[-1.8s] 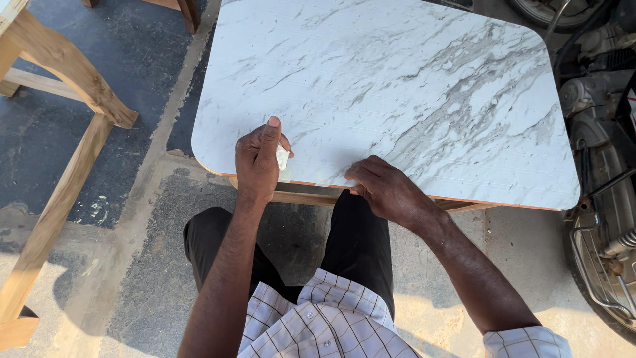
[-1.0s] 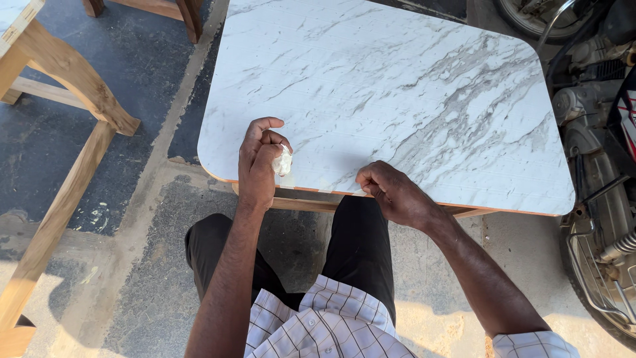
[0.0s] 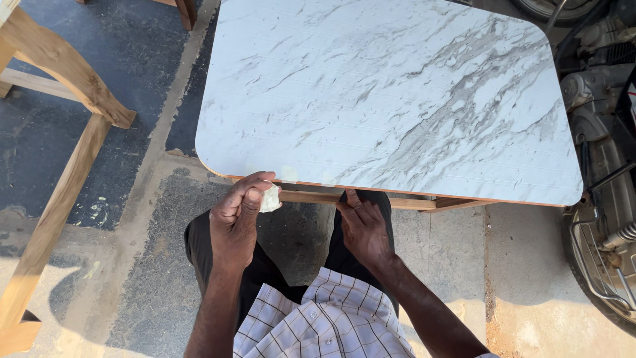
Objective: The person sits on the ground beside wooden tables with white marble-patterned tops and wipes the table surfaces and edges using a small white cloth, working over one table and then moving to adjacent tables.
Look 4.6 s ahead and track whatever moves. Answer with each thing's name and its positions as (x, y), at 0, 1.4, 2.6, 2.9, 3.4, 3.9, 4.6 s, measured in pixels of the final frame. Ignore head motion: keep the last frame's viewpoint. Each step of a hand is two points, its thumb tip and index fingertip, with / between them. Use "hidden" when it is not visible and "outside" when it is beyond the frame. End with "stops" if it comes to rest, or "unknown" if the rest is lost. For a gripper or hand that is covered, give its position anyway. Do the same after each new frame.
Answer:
crumpled white wad of tape: (269, 198) (239, 129) (267, 233) (232, 162) (232, 121) stops
left hand: (254, 194)/(268, 184) (251, 120)/(253, 110) (279, 217)/(278, 205) (248, 152)/(240, 137) (243, 114)/(238, 98) (248, 115)/(242, 100) (257, 108)/(254, 114)
right hand: (342, 215)/(337, 203) (337, 175)/(326, 159) (308, 213)/(302, 197) (301, 162)/(286, 150) (302, 161)/(286, 156) (305, 159)/(290, 144) (312, 199)/(297, 192)

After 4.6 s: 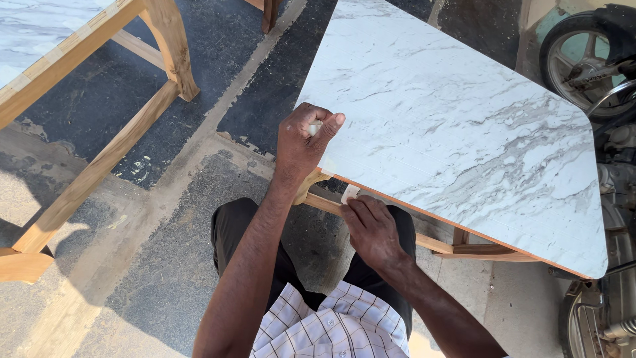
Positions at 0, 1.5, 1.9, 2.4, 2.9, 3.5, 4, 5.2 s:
crumpled white wad of tape: (314, 128) (299, 112) (300, 109) (308, 108) (290, 204) (348, 245) (233, 100) (272, 86)
marble-top table with reddish-brown edge: (453, 134) (453, 134) (453, 134) (453, 134) (453, 134) (453, 134) (413, 158) (447, 158)
left hand: (340, 120)/(331, 125) (311, 101)/(313, 94) (310, 86)/(314, 93) (292, 93)/(309, 88) (298, 211)/(293, 180) (365, 237)/(367, 215) (243, 75)/(246, 96) (308, 68)/(284, 81)
right hand: (354, 214)/(345, 203) (337, 163)/(325, 145) (333, 165)/(326, 137) (339, 185)/(325, 173) (314, 245)/(305, 226) (389, 230)/(392, 218) (553, 228)/(579, 237) (548, 245)/(526, 271)

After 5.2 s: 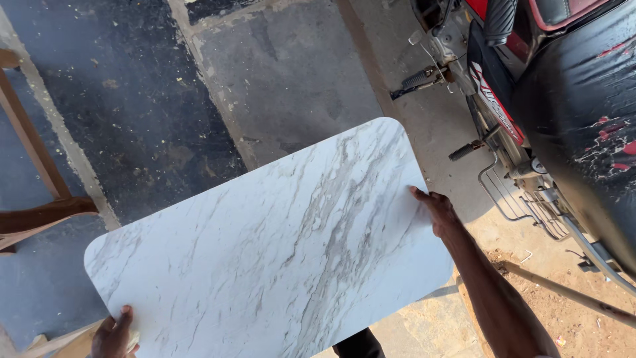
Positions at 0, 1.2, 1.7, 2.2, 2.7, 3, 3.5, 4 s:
crumpled white wad of tape: (132, 341) (260, 33) hidden hidden hidden hidden outside outside
marble-top table with reddish-brown edge: (278, 254) (334, 157) (332, 162) (351, 116) (351, 116) hidden hidden hidden
left hand: (132, 292)/(133, 300) (290, 25)/(276, 28) (269, 66)/(268, 69) outside outside outside outside outside
right hand: (411, 189)/(417, 198) (393, 280)/(381, 286) (406, 266)/(390, 277) (341, 201)/(348, 210) (145, 275)/(150, 268) (55, 311)/(69, 292) outside outside

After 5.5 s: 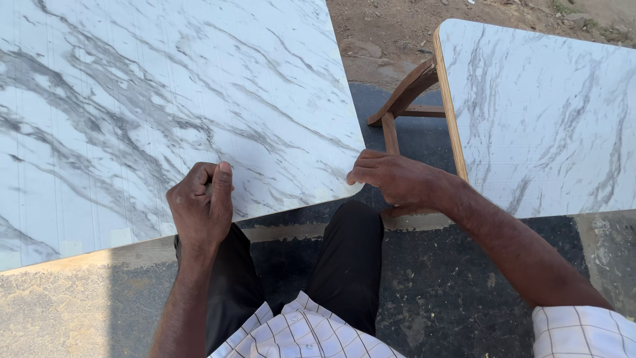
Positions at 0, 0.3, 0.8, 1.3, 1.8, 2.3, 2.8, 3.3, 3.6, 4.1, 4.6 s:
crumpled white wad of tape: (208, 187) (209, 187) (208, 184) (208, 185) (241, 226) (297, 254) (227, 179) (220, 174) (217, 174) (223, 170) (258, 240)
left hand: (225, 164)/(227, 181) (227, 163)/(228, 180) (225, 159)/(227, 174) (225, 163)/(227, 177) (255, 225)/(262, 214) (320, 245)/(314, 227) (246, 159)/(253, 145) (242, 152)/(246, 150) (239, 151)/(244, 149) (227, 166)/(229, 132) (286, 274)/(277, 220)
right hand: (384, 191)/(350, 181) (382, 186)/(355, 187) (384, 180)/(360, 180) (378, 191)/(364, 173) (332, 224)/(330, 215) (317, 262)/(317, 243) (344, 192)/(333, 178) (351, 190)/(341, 182) (354, 181)/(340, 181) (360, 191)/(352, 191) (299, 273)/(286, 260)

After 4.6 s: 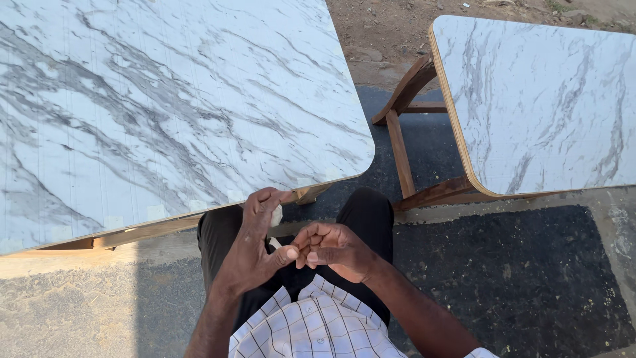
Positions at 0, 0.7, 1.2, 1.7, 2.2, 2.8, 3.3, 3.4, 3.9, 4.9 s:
crumpled white wad of tape: (274, 214) (231, 147) (230, 159) (229, 158) (231, 159) (218, 170) (212, 176) (212, 175) (210, 180) (230, 202)
left hand: (302, 242)/(291, 197) (234, 139)/(236, 127) (240, 145)/(242, 135) (239, 144)/(241, 133) (242, 146)/(242, 135) (235, 152)/(234, 142) (221, 158)/(221, 153) (219, 158)/(216, 154) (211, 159)/(207, 154) (230, 177)/(234, 164)
right hand: (313, 250)/(301, 241) (338, 172)/(337, 164) (346, 169)/(343, 161) (343, 169)/(343, 153) (340, 170)/(336, 158) (333, 184)/(323, 166) (323, 187)/(311, 167) (319, 187)/(311, 164) (312, 200)/(310, 191) (308, 191)/(295, 171)

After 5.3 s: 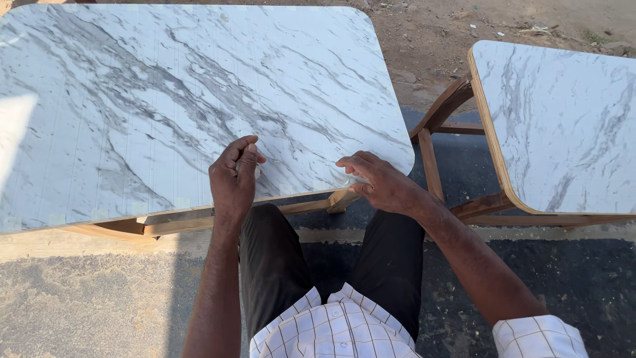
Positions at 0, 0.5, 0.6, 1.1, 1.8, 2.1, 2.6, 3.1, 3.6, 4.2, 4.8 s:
crumpled white wad of tape: (253, 169) (249, 167) (242, 159) (288, 247) hidden hidden hidden (236, 163) (187, 158) (181, 161) (174, 159)
left hand: (252, 146)/(255, 138) (246, 157)/(252, 137) (246, 160)/(245, 135) (309, 239)/(301, 215) (234, 136)/(243, 138) (239, 135)/(245, 134) (227, 132)/(239, 120) (246, 166)/(234, 133) (196, 147)/(193, 129) (192, 142)/(196, 136) (174, 162)/(176, 137)
right hand: (352, 189)/(341, 168) (353, 196)/(343, 183) (354, 197)/(346, 193) (317, 242)/(308, 232) (328, 182)/(319, 175) (333, 178)/(321, 178) (328, 180)/(317, 169) (305, 235)/(297, 222) (298, 188)/(288, 171) (293, 184)/(281, 176) (300, 207)/(289, 203)

